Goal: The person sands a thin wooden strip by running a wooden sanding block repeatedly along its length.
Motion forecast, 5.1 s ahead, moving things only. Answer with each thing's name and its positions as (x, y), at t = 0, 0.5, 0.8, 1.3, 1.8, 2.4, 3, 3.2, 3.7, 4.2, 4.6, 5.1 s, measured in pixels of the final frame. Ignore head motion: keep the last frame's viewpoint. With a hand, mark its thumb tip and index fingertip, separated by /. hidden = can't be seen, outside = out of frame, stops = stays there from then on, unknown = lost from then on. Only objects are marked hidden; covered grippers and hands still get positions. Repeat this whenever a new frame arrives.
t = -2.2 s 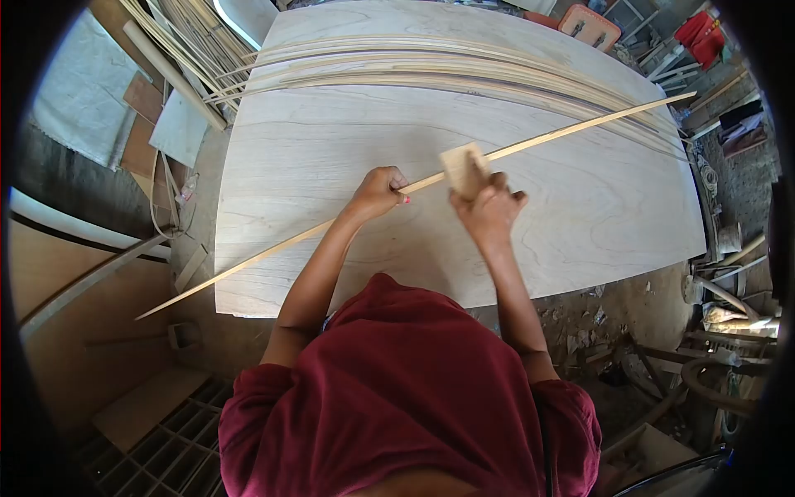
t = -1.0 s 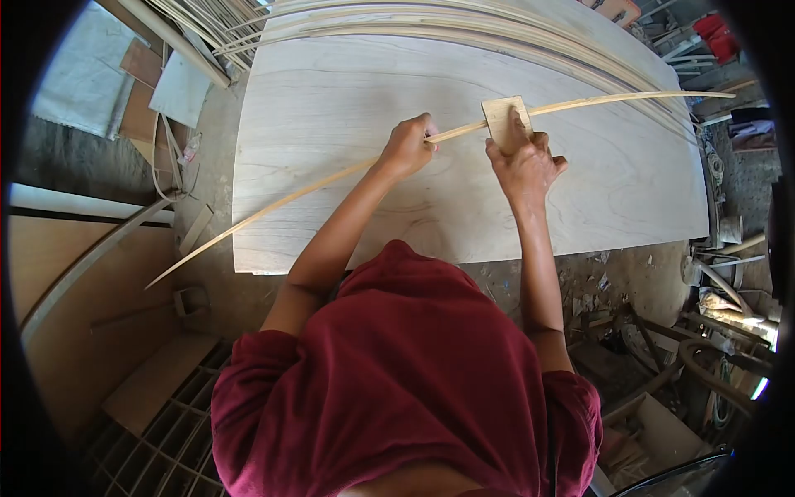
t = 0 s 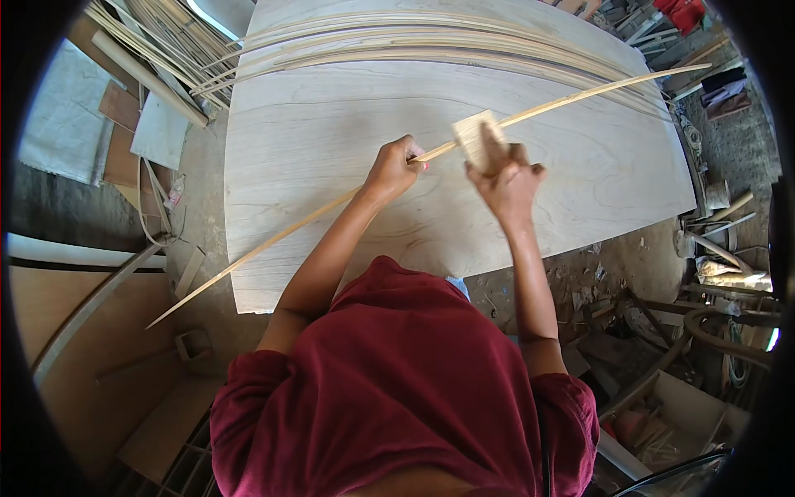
wooden sanding block: (481, 139) (453, 159) (489, 141) (485, 141) (488, 137) (470, 141) (478, 137) (490, 134) (473, 139) (468, 135) (449, 148) (491, 126)
right hand: (469, 168)/(487, 130) (445, 187)/(457, 147) (471, 170)/(494, 134) (478, 165)/(500, 130) (472, 164)/(497, 127) (462, 165)/(482, 126) (462, 165)/(485, 127) (466, 164)/(490, 127) (463, 167)/(481, 129) (459, 165)/(476, 125) (446, 176)/(456, 134) (471, 160)/(492, 121)

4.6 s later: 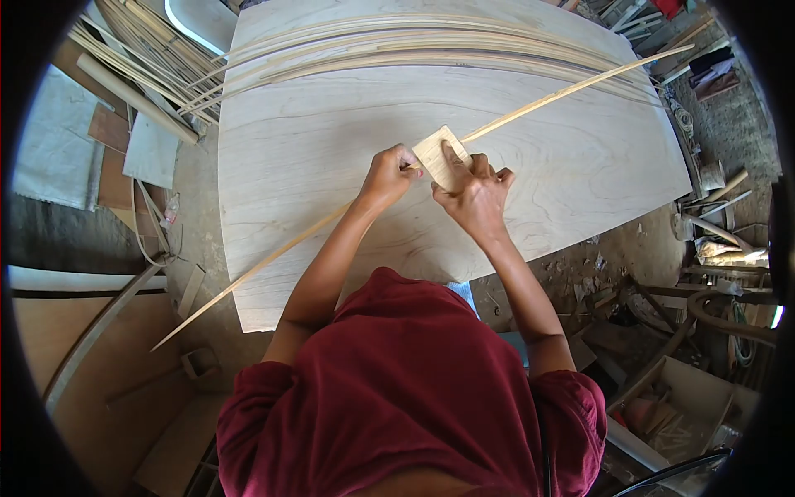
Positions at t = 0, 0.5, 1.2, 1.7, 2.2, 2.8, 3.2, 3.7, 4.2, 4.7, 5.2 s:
wooden sanding block: (443, 157) (484, 132) (486, 134) (460, 151) (438, 171) (478, 146) (485, 145) (486, 150) (466, 164) (450, 172) (454, 176)
left hand: (418, 170)/(412, 164) (417, 172)/(412, 166) (416, 175)/(410, 170) (416, 173)/(410, 168) (410, 172)/(407, 144) (410, 175)/(415, 154) (412, 174)/(419, 164) (415, 180)/(420, 172) stops
right hand: (442, 184)/(449, 142) (466, 167)/(484, 126) (464, 165)/(484, 126) (451, 181)/(466, 139) (437, 203)/(446, 160) (464, 175)/(480, 135) (471, 172)/(491, 133) (474, 176)/(492, 140) (452, 193)/(472, 153) (441, 202)/(457, 161) (444, 204)/(461, 165)

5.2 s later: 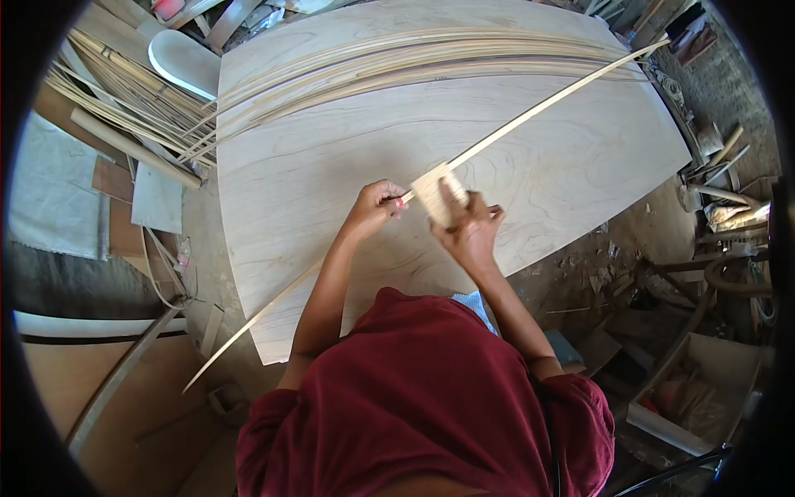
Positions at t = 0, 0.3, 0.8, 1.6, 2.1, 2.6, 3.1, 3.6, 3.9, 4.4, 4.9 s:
wooden sanding block: (441, 194) (472, 160) (475, 151) (454, 165) (464, 152) (456, 157) (454, 157) (452, 157) (426, 180) stops
right hand: (436, 222)/(445, 182) (461, 191)/(477, 150) (463, 178)/(481, 139) (448, 194)/(456, 151) (459, 180)/(469, 138) (451, 188)/(458, 147) (449, 187)/(459, 146) (444, 186)/(456, 146) (430, 207)/(434, 164) (429, 216)/(427, 173) (435, 207)/(437, 165)

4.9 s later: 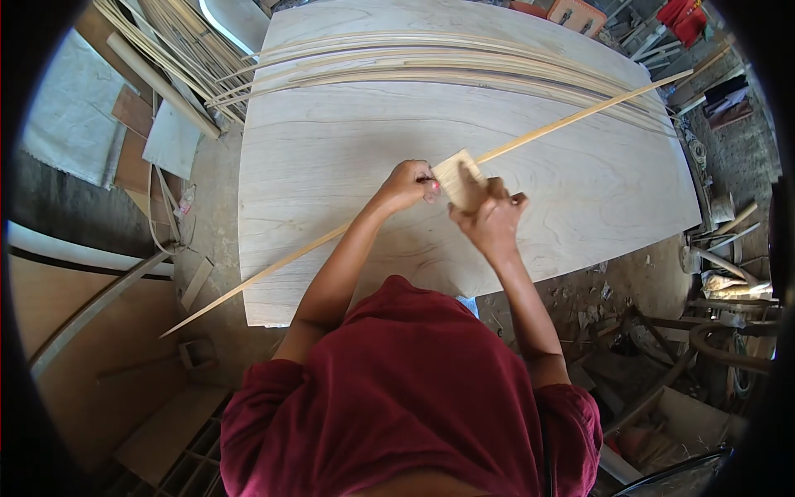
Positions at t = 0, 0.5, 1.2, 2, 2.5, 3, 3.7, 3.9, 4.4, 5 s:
long thin wooden strip: (429, 181) (435, 174) (441, 179) (440, 177) (440, 177) (445, 172) (447, 173) (447, 179) (479, 160) (471, 157)
wooden sanding block: (461, 179) (466, 175) (499, 160) (476, 176) (470, 174) (476, 172) (550, 142) (561, 143) (556, 143) (511, 160)
left hand: (436, 184)/(435, 185) (438, 180)/(438, 181) (436, 185)/(436, 185) (435, 183)/(434, 180) (435, 185)/(434, 184) (440, 174)/(435, 179) (436, 172)/(432, 180) (438, 176)/(433, 184) (475, 165)/(468, 166) (467, 166)/(469, 159)
right hand: (464, 203)/(476, 164) (469, 200)/(482, 157) (489, 189)/(504, 151) (469, 203)/(484, 164) (465, 202)/(479, 161) (470, 199)/(484, 158) (552, 152)/(557, 125) (564, 151)/(555, 126) (565, 152)/(544, 129) (511, 185)/(526, 147)

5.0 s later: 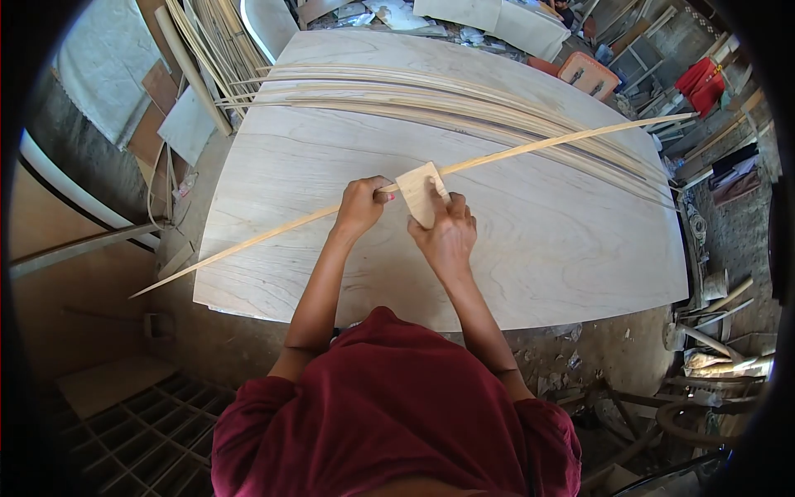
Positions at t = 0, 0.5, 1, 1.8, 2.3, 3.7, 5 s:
long thin wooden strip: (393, 188) (408, 179) (405, 177) (405, 180) (404, 173) (400, 174) (394, 152)
wooden sanding block: (424, 193) (441, 181) (453, 179) (511, 151) (516, 157) (438, 179) (504, 137)
left hand: (386, 195)/(390, 190) (406, 186)/(410, 183) (395, 182)/(402, 177) (393, 187)/(400, 177) (392, 180)/(397, 174) (393, 177)/(396, 172) (383, 158)/(383, 155)
right hand: (422, 218)/(440, 180) (434, 207)/(452, 170) (448, 204)/(465, 165) (486, 178)/(512, 141) (484, 184)/(521, 152) (430, 205)/(452, 167) (476, 161)/(516, 128)

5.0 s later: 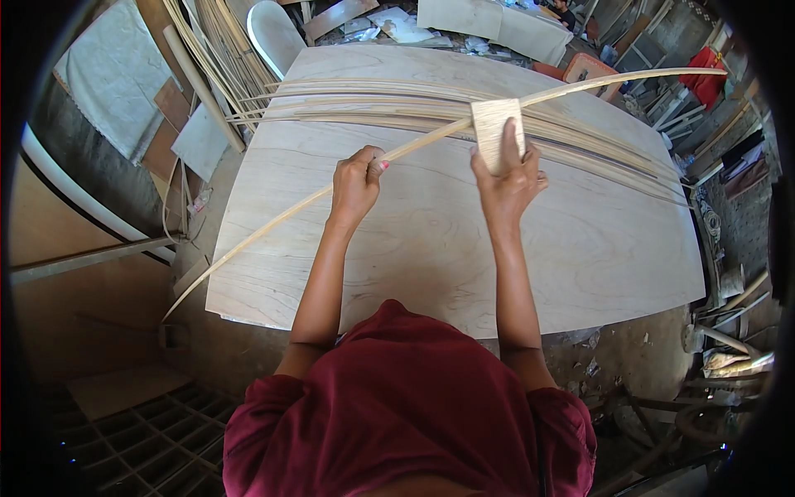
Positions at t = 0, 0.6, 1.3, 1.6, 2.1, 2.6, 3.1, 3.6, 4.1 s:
long thin wooden strip: (391, 155) (393, 164) (387, 175) (393, 170) stops
wooden sanding block: (498, 133) (465, 150) (420, 174) (481, 139) (472, 138) (479, 139) (486, 138) (488, 139) (470, 145)
left hand: (381, 162)/(381, 159) (379, 173)/(383, 169) (378, 175)/(380, 172) (381, 179)/(385, 171) (380, 168)/(380, 166) (393, 176)/(389, 168) (382, 175)/(382, 168) stops
right hand: (472, 159)/(508, 123) (447, 178)/(474, 139) (418, 205)/(427, 161) (465, 168)/(490, 130) (450, 167)/(481, 127) (463, 169)/(493, 132) (461, 167)/(490, 128) (462, 166)/(497, 129) (443, 175)/(472, 136)

